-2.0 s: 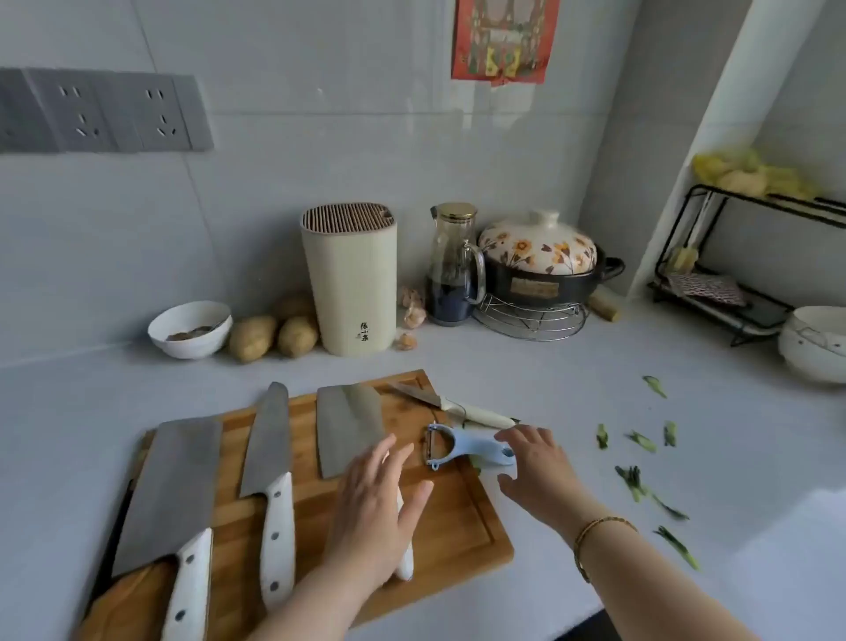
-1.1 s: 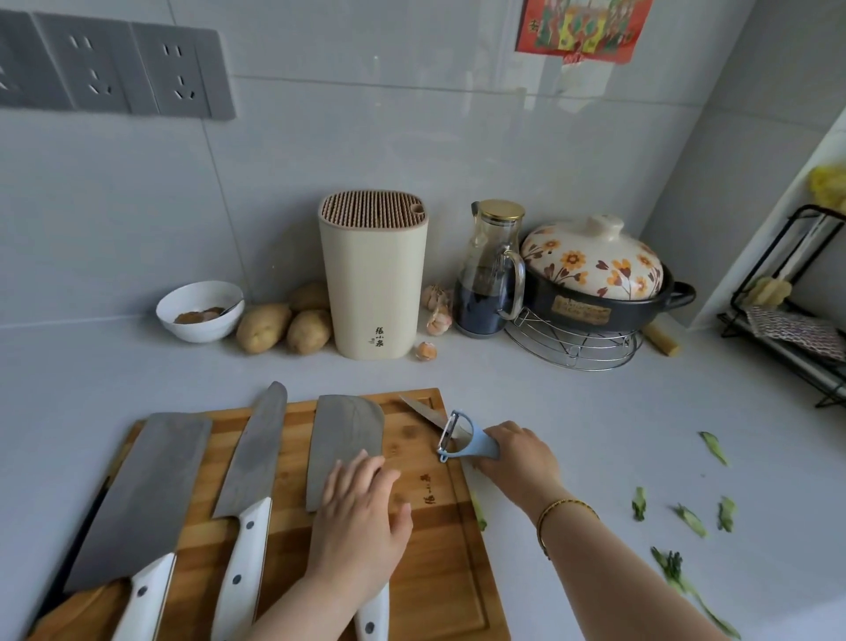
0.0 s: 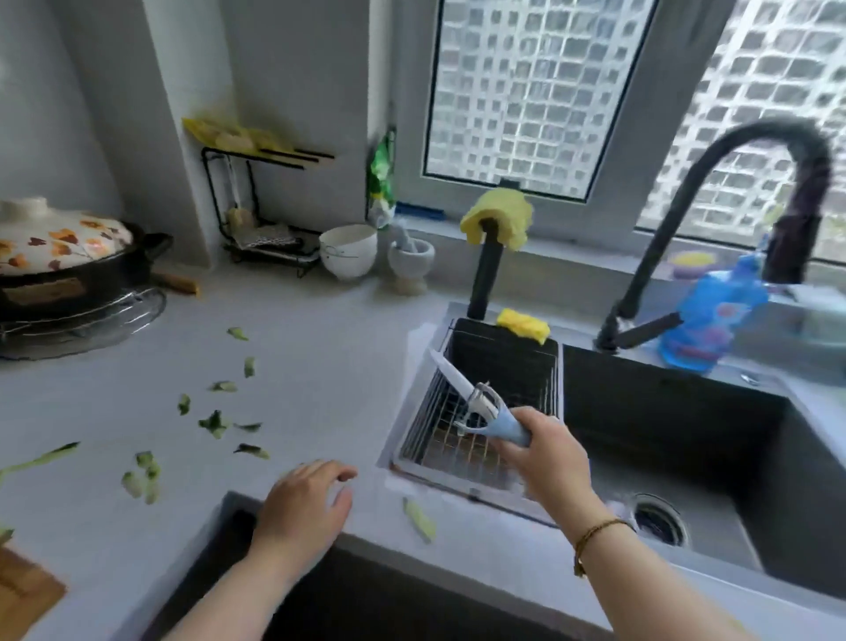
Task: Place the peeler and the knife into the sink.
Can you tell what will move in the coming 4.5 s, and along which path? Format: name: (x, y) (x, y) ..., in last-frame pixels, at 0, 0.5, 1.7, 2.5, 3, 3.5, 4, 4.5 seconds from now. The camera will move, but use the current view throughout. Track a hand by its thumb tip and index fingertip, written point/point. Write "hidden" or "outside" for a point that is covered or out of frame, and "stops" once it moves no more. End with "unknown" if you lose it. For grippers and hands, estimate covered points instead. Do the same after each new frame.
blue peeler and small paring knife: (484, 407) (690, 465) (571, 453) (585, 445) stops
left hand: (349, 464)/(360, 446) (559, 465)/(547, 452) (528, 458)/(505, 460) (522, 462)/(523, 462) (452, 427)/(448, 423) outside outside outside
right hand: (490, 427)/(495, 417) (708, 479)/(706, 475) (581, 447)/(580, 443) (607, 431)/(597, 431) (551, 424)/(560, 434) (191, 584)/(166, 597) outside outside

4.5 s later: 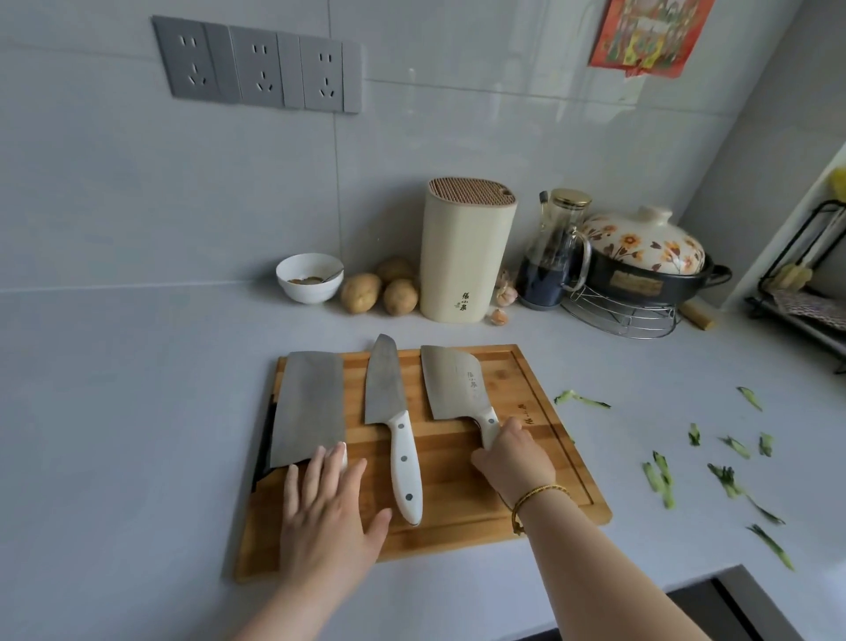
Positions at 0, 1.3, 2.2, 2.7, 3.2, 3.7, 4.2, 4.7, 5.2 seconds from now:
small white-handled cleaver: (467, 398) hidden outside outside outside stops
left hand: (389, 535)/(360, 525) outside outside outside outside outside (515, 564)/(518, 569) (366, 542)/(346, 529) (377, 514)/(360, 471)

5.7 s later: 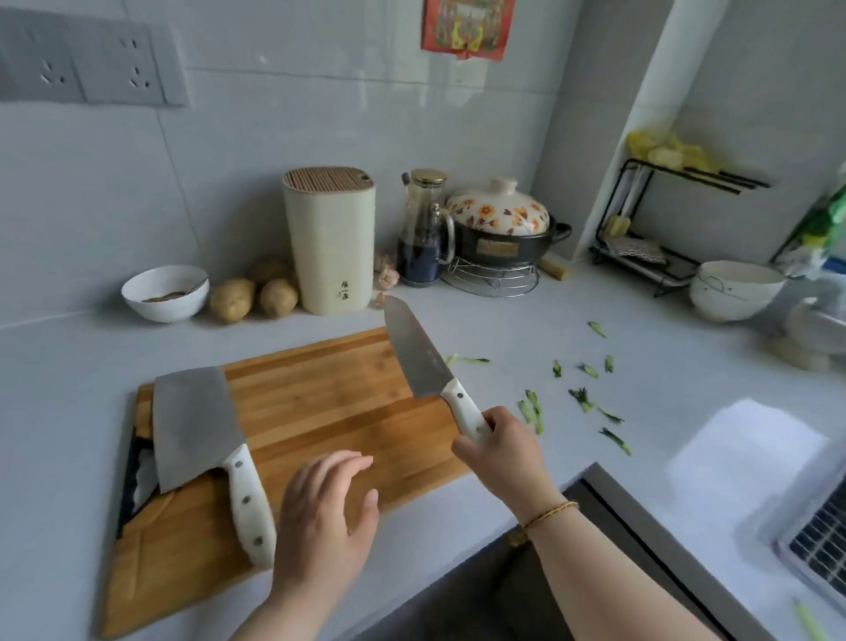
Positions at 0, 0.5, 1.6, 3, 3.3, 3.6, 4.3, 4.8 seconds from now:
white-handled santoku knife: (431, 367) outside outside hidden hidden hidden hidden hidden
large white-handled cleaver: (208, 443) (208, 443) (208, 443) (208, 443) (208, 443) (208, 443) (240, 419) (579, 421)
left hand: (371, 484)/(371, 467) outside outside (561, 537)/(567, 527) (228, 572)/(244, 545) (170, 595)/(182, 609) (173, 575)/(178, 571) (511, 536)/(513, 529)
right hand: (458, 436)/(474, 425) outside outside (777, 562)/(782, 588) (373, 509)/(368, 489) (237, 493)/(268, 449) (272, 474)/(288, 447) (617, 518)/(624, 495)

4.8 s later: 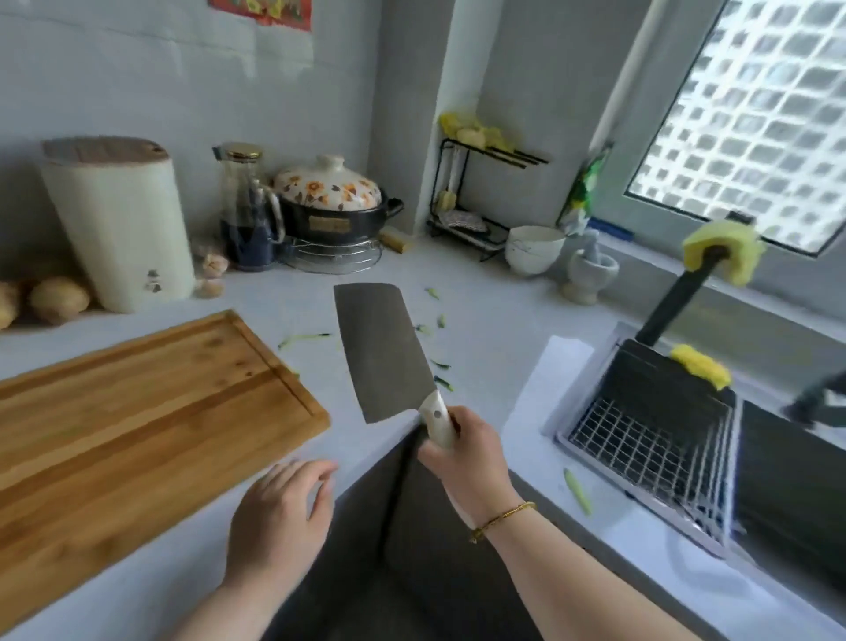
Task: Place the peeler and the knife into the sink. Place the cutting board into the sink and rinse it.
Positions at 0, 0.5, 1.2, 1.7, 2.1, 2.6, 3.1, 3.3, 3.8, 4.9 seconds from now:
large white-handled cleaver: (391, 367) outside outside outside (834, 634) outside stops
left hand: (329, 481)/(334, 475) (694, 584)/(724, 565) (754, 528)/(720, 511) (745, 524)/(713, 503) (742, 523)/(713, 502) (749, 523)/(721, 510) (625, 498)/(631, 489) (420, 488)/(441, 495) outside outside
right hand: (421, 440)/(428, 420) outside outside outside outside outside (770, 481)/(760, 486) (575, 438)/(573, 453) (296, 411)/(309, 392) (313, 389)/(312, 377)

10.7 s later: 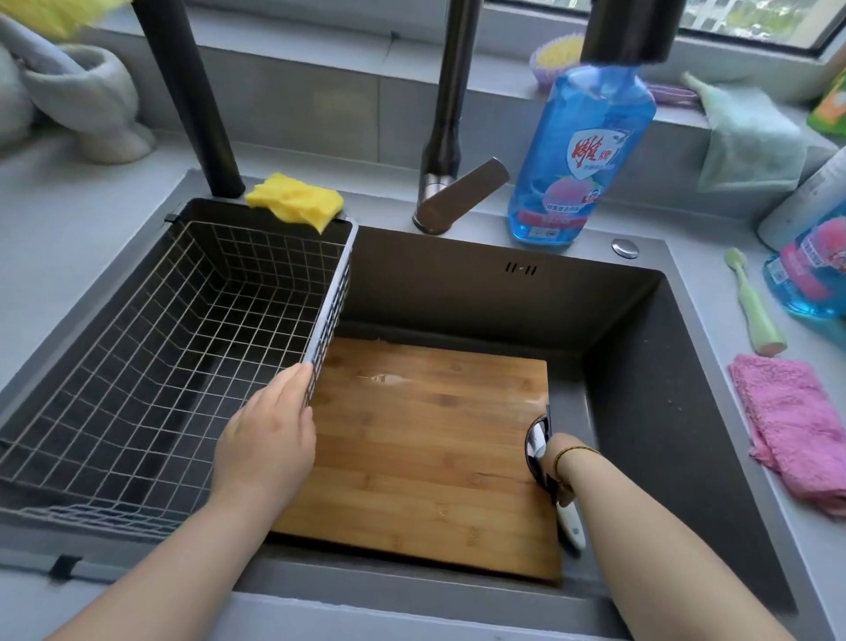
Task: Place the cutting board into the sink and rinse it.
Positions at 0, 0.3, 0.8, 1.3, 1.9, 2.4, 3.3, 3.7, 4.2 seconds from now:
left hand: (303, 402)/(306, 354) (302, 401)/(305, 356) (302, 393)/(307, 345) (299, 400)/(306, 352) (303, 398)/(307, 347) (306, 396)/(305, 347) (159, 276)/(176, 257) (132, 299)/(125, 280) (133, 292)/(131, 264)
right hand: (551, 457)/(553, 445) (550, 444)/(555, 441) (498, 170)/(498, 148) (493, 164)/(495, 161) (493, 160)/(497, 159) (492, 171)/(504, 160) (330, 257)/(336, 251) (276, 201)/(298, 165) (268, 210)/(303, 189)

